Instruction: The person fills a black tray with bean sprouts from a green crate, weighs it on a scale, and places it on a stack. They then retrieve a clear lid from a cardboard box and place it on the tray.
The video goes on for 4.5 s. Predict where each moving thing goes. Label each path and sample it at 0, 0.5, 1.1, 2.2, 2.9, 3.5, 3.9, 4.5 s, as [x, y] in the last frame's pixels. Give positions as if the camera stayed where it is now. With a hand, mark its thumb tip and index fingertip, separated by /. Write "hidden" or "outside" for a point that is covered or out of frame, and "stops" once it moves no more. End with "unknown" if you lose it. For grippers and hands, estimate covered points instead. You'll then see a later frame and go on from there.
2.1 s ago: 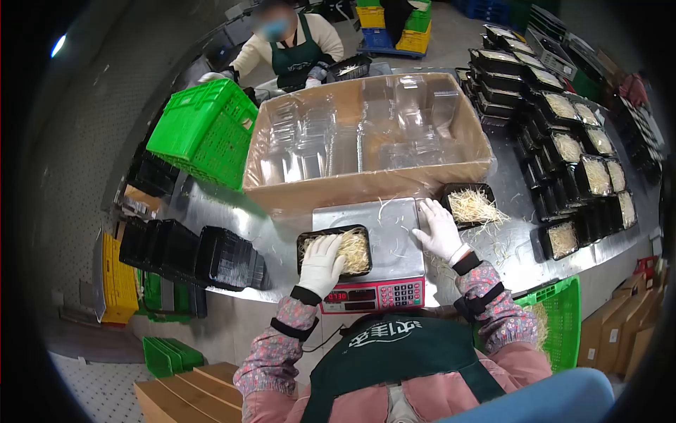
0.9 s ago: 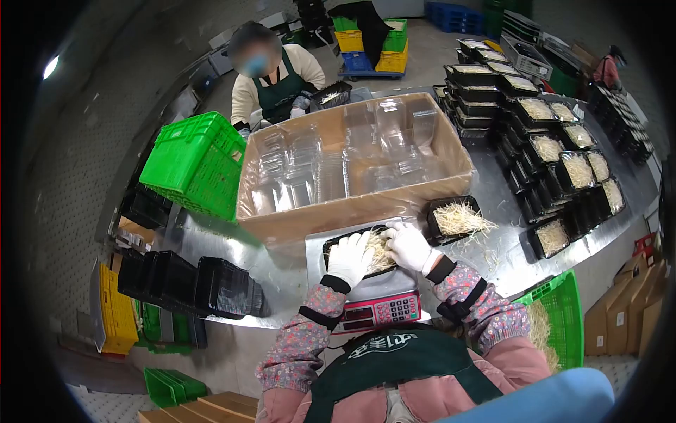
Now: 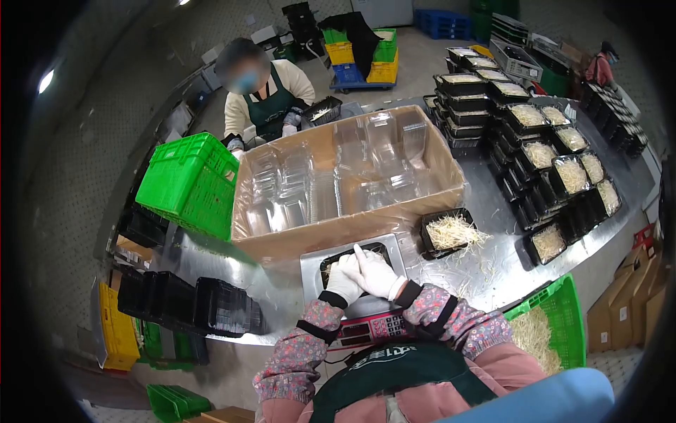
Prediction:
black tray of bean sprouts: [356, 266] [356, 271] [357, 273] [357, 273] [357, 273] [358, 274] [358, 276] [392, 270]
clear plastic lid: hidden hidden hidden [380, 197] [394, 200] [358, 270] [358, 274] [392, 268]
left hand: [369, 272]/[367, 255] [349, 272]/[341, 252] [346, 285]/[332, 266] [300, 333]/[287, 319] [306, 310]/[292, 295] [320, 264]/[318, 263] [326, 272]/[324, 266] [355, 289]/[349, 284]
right hand: [347, 272]/[359, 245] [391, 181]/[397, 156] [411, 202]/[419, 191] [403, 191]/[403, 188] [422, 200]/[411, 189] [372, 246]/[379, 242] [371, 245]/[377, 248] [422, 286]/[431, 281]

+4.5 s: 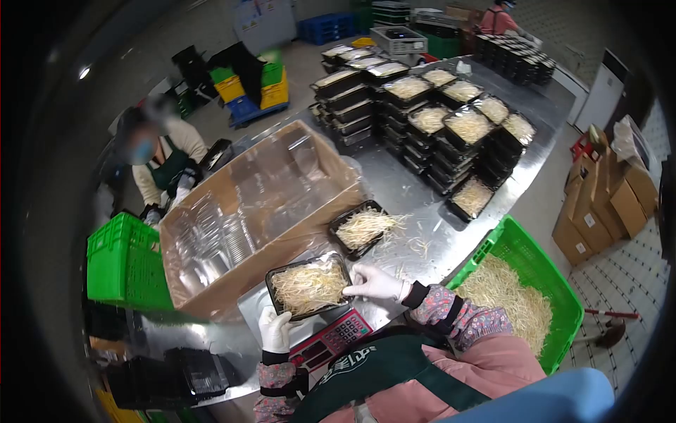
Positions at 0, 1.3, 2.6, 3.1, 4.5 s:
black tray of bean sprouts: [309, 287] [478, 184] stops
black tray of bean sprouts: [361, 228] [361, 228] [358, 228] [283, 300] [284, 292]
clear plastic lid: [309, 284] [478, 183] stops
left hand: [286, 315]/[278, 312] [337, 247]/[326, 246] [336, 255]/[328, 245] [269, 326]/[262, 322] [297, 295]/[283, 277]
right hand: [344, 291]/[353, 283] [497, 158]/[503, 159] [445, 198]/[440, 199] [349, 203]/[344, 199] [312, 295]/[308, 268]

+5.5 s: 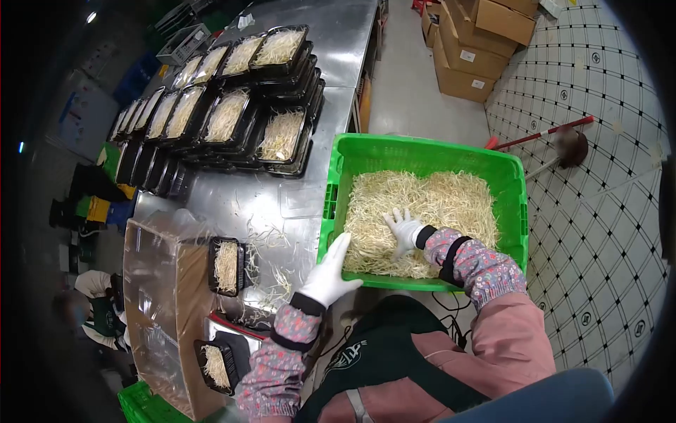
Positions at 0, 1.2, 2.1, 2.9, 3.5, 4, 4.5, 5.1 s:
black tray of bean sprouts: [218, 366] [218, 366] [215, 366] [213, 372] [209, 373] [210, 370] [210, 369] [205, 372]
handful of bean sprouts: hidden [368, 231] [204, 331] [208, 370] [208, 372] hidden hidden hidden
left hand: [359, 283]/[346, 233] [332, 267]/[326, 250] [221, 375]/[211, 372] [215, 375]/[201, 370] [201, 388]/[190, 383] [213, 371]/[197, 365] [214, 377]/[199, 370] [222, 371]/[191, 369]
right hand: [393, 262]/[385, 215] [376, 243]/[375, 220] [220, 343]/[193, 320] [222, 378]/[199, 368] [193, 347]/[174, 335] [223, 355]/[190, 346] [200, 341]/[199, 335] [206, 359]/[183, 347]

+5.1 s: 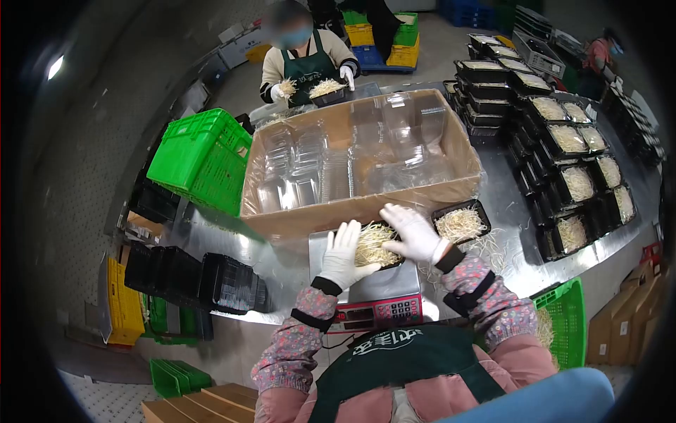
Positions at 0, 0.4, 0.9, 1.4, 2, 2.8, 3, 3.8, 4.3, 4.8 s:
black tray of bean sprouts: [369, 247] [368, 247] [343, 267] [362, 256] [385, 249] [373, 251] [373, 251] [374, 252] [376, 258] [370, 254]
clear plastic lid: hidden hidden hidden hidden hidden [510, 227] [378, 239] [374, 248] [376, 255] [370, 252]
left hand: [374, 265]/[358, 226] [383, 255]/[373, 231] [346, 271]/[342, 250] [370, 260]/[368, 238] [385, 254]/[383, 230] [301, 243]/[311, 233] [327, 224]/[352, 217] [340, 232]/[336, 227] [344, 244]/[344, 241] [349, 274]/[343, 276]
right hand: [387, 245]/[386, 212] [396, 244]/[402, 240] [428, 233]/[435, 213] [397, 234]/[404, 210] [456, 236]/[466, 215] [518, 223]/[518, 215] [417, 233]/[391, 215] [392, 218]/[399, 216] [393, 227]/[397, 231] [403, 258]/[413, 258]

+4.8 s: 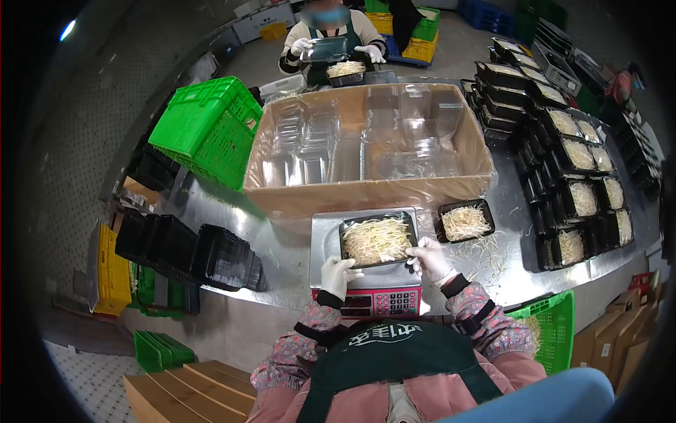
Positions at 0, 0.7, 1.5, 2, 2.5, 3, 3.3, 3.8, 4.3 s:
black tray of bean sprouts: [377, 240] [373, 241] [579, 246] stops
black tray of bean sprouts: [465, 221] [465, 221] [465, 221] [471, 220] [367, 228] [358, 255] [358, 255] [254, 243] [370, 240]
clear plastic lid: [377, 238] [372, 241] [579, 245] stops
left hand: [352, 259]/[345, 260] [367, 257]/[381, 269] [451, 229]/[449, 221] [449, 234]/[449, 226] [332, 248]/[335, 228] [326, 269]/[324, 252] [315, 267]/[309, 256] [238, 277]/[230, 257] [335, 258]/[338, 238]
right hand: [409, 248]/[419, 249] [350, 231]/[357, 209] [583, 256]/[584, 257] [552, 260]/[554, 253] [477, 243]/[484, 228] [426, 235]/[431, 218] [445, 220]/[459, 209] [304, 284]/[294, 255] [427, 289]/[449, 272]

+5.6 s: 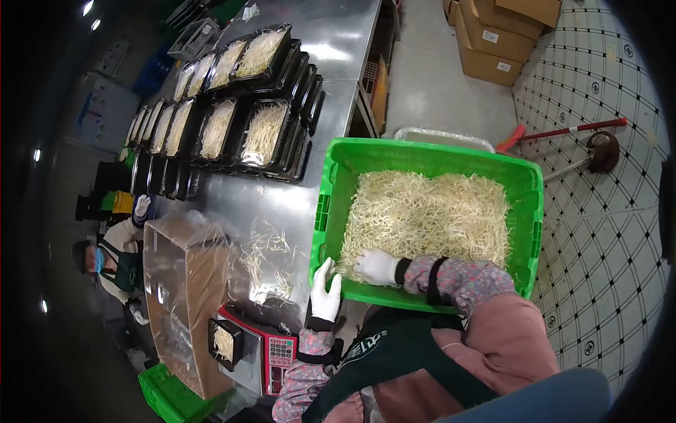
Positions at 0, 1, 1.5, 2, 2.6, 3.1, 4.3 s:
handful of bean sprouts: hidden hidden hidden [398, 259] [390, 268] [407, 258] [430, 234]
left hand: [338, 278]/[327, 260] [391, 293]/[389, 244] [372, 273]/[378, 249] [372, 270]/[387, 244] [370, 291]/[381, 260] [375, 268]/[384, 244] [342, 274]/[344, 259]
right hand: [368, 278]/[361, 270] [446, 277]/[438, 235] [454, 257]/[455, 230] [415, 268]/[411, 244] [417, 288]/[403, 262] [432, 258]/[429, 244] [442, 248]/[439, 218]

